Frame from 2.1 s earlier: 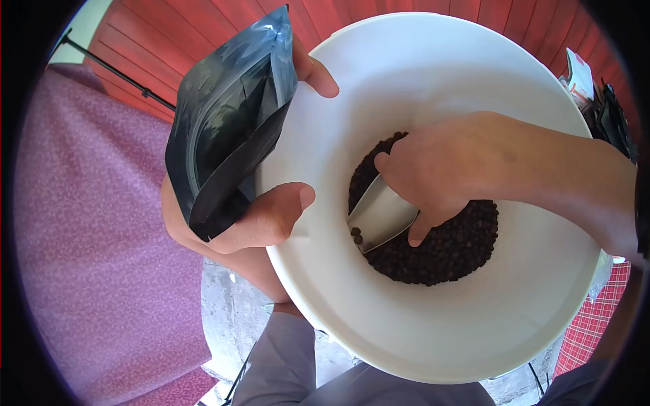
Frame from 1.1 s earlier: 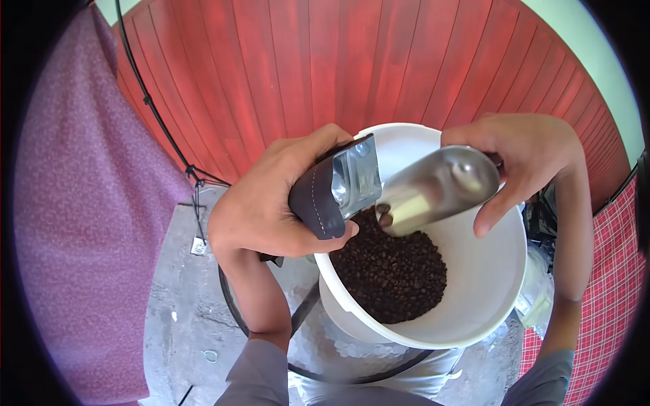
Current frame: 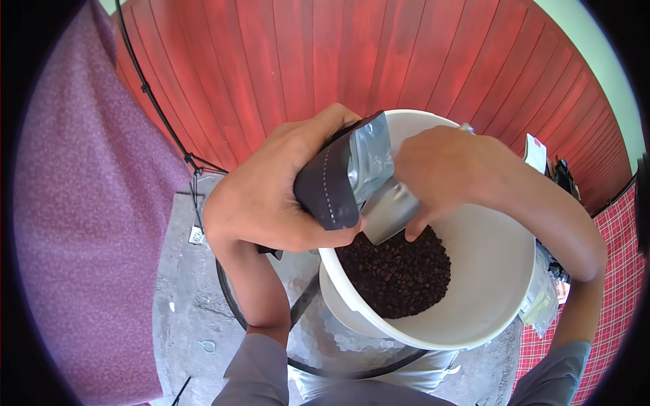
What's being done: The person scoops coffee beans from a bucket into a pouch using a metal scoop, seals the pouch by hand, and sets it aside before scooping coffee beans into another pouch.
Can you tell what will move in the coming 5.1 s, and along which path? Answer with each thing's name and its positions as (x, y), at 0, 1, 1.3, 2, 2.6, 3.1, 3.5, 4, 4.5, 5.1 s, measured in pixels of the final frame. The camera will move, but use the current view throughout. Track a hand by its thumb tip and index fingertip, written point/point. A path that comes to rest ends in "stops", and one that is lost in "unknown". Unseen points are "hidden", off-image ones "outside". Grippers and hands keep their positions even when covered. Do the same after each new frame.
black foil-lined pouch: (343, 175) (290, 113) (292, 120) (306, 126) (317, 135) (307, 141) (312, 141) (316, 142) (336, 150) (326, 151)
metal scoop: (392, 208) (411, 157) (415, 155) (371, 224) (369, 230) (370, 227) (369, 226) (368, 240) (382, 243) (492, 142)
white bucket of coffee beans: (427, 231) (451, 182) (443, 180) (437, 190) (437, 197) (433, 201) (431, 202) (432, 204) (429, 220) (433, 217)
left hand: (336, 225)/(374, 129) (327, 184)/(341, 92) (324, 196)/(336, 99) (337, 207)/(354, 109) (348, 215)/(364, 119) (334, 216)/(360, 121) (343, 216)/(362, 124) (349, 213)/(362, 122) (345, 211)/(366, 114) (336, 205)/(349, 122)
right hand: (421, 237)/(406, 182) (425, 223)/(410, 213) (419, 226)/(404, 214) (411, 229)/(390, 208) (408, 233)/(391, 206) (407, 238)/(395, 203) (404, 237)/(395, 200) (401, 256)/(394, 229) (426, 260)/(409, 219) (547, 215)/(497, 147)

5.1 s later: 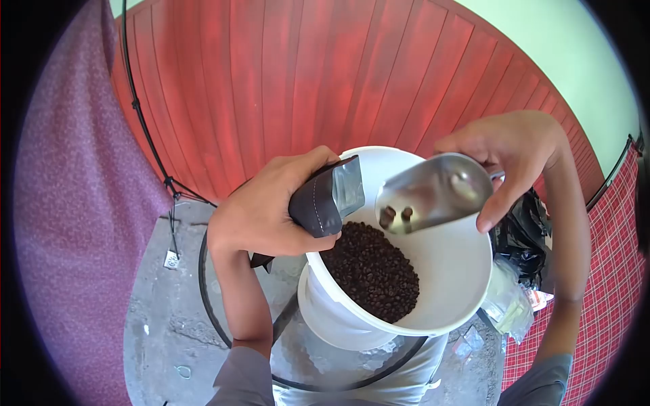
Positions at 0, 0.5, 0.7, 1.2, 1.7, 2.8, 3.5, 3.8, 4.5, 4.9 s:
black foil-lined pouch: (325, 198) (318, 193) (317, 186) (279, 192) (259, 356) outside outside outside outside outside
metal scoop: (439, 191) (431, 136) (432, 191) (406, 245) (467, 310) (434, 402) (437, 405) (440, 388) outside (420, 397)
white bucket of coffee beans: (398, 244) (392, 245) (396, 246) (384, 254) (413, 331) (403, 373) (403, 373) (420, 371) (420, 367) (418, 364)
left hand: (331, 235)/(341, 177) (324, 235)/(333, 170) (322, 228)/(338, 162) (300, 212)/(309, 166) (307, 362)/(293, 324) outside outside outside outside outside
right hand: (477, 236)/(443, 193) (465, 187)/(468, 128) (457, 229)/(467, 173) (422, 271)/(432, 219) (466, 320)/(512, 292) (423, 405)/(476, 389) outside/(481, 388) (438, 399)/(476, 374) outside/(451, 402) (429, 405)/(434, 392)

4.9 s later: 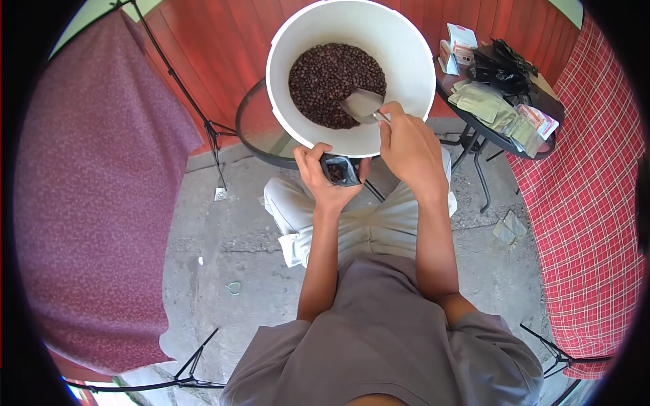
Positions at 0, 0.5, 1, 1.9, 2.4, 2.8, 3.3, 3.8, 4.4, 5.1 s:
black foil-lined pouch: (339, 170) (349, 171) (353, 175) (344, 179) (345, 178) (347, 178) (345, 178) (342, 178) (342, 185) (348, 189)
metal scoop: (365, 107) (368, 121) (377, 134) (377, 136) (378, 136) (382, 138) (390, 133) (400, 154) (389, 185) (388, 157)
white bucket of coffee beans: (350, 78) (360, 82) (362, 86) (362, 95) (363, 95) (368, 96) (364, 97) (359, 95) (364, 100) (365, 106)
left hand: (366, 158)/(329, 146) (377, 161)/(339, 146) (378, 162)/(344, 151) (371, 170)/(335, 153) (372, 170)/(333, 147) (374, 171)/(334, 144) (374, 171)/(329, 143) (370, 172)/(328, 145) (358, 187)/(331, 152) (373, 181)/(339, 165)
right hand: (386, 124)/(389, 114) (388, 134)/(394, 129) (398, 148)/(390, 149) (407, 156)/(395, 157) (410, 156)/(402, 157) (422, 152)/(413, 153) (449, 148)/(439, 149) (479, 163)/(467, 168) (455, 175)/(450, 176) (421, 164)/(425, 168)

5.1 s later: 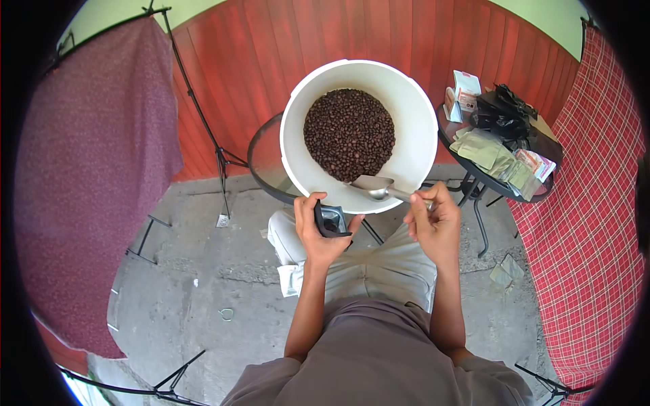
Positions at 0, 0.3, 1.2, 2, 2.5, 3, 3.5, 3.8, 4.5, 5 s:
metal scoop: (376, 188) (368, 183) (378, 175) (370, 177) (372, 175) (373, 165) (401, 179) (385, 195) (376, 184) (384, 181)
right hand: (411, 196)/(416, 201) (396, 199)/(402, 205) (412, 191)/(416, 196) (407, 194)/(414, 197) (411, 193)/(415, 196) (428, 182)/(433, 186) (476, 191)/(478, 192) (457, 210)/(463, 207) (437, 190)/(440, 192) (419, 189)/(425, 192)

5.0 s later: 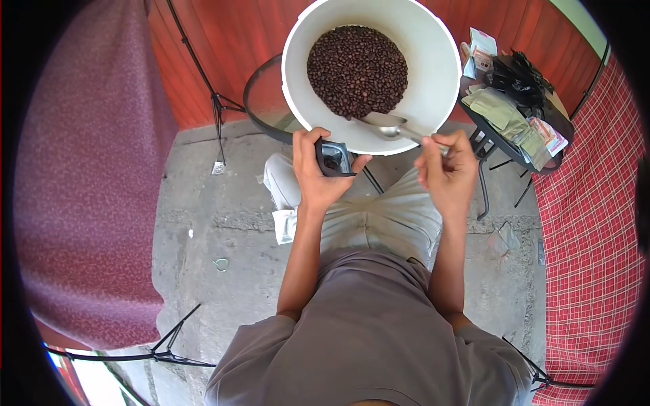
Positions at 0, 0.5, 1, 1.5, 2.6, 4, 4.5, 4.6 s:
metal scoop: (386, 126) (377, 118) (381, 116) (396, 115) (407, 115) (399, 112) (417, 135) (415, 151)
right hand: (424, 139)/(431, 143) (410, 139)/(416, 145) (421, 138)/(426, 144) (468, 144)/(474, 149) (451, 144)/(460, 148) (446, 138)/(451, 147) (500, 161)/(506, 169) (502, 172)/(508, 179)

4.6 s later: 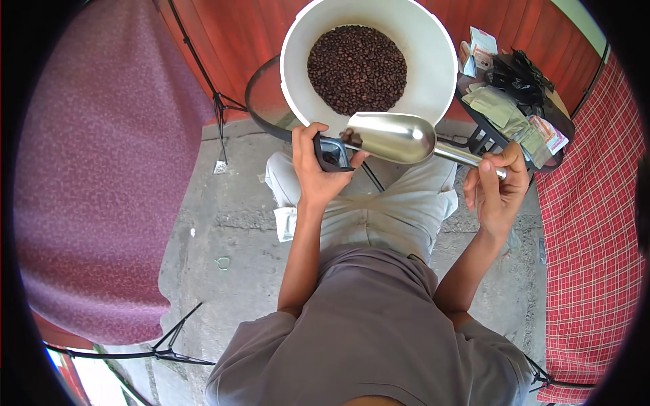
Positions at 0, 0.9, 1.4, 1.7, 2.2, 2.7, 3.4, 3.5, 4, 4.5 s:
black foil-lined pouch: (332, 153) (337, 157) stops
metal scoop: (397, 138) (403, 112) (379, 120) (381, 116) (390, 109) (402, 139) (416, 110) (420, 115) (380, 120) (378, 114)
left hand: (362, 154)/(326, 127) (370, 154)/(329, 130) (373, 157)/(337, 133) (375, 157)/(338, 133) (372, 155)/(334, 129) stops
right hand: (484, 158)/(491, 165) (450, 140)/(460, 147) (411, 140)/(418, 147) (415, 140)/(422, 147) (435, 136)/(443, 144) (487, 162)/(494, 168) (478, 153)/(488, 159) (468, 144)/(477, 152) (412, 140)/(420, 146) (414, 138)/(420, 145)

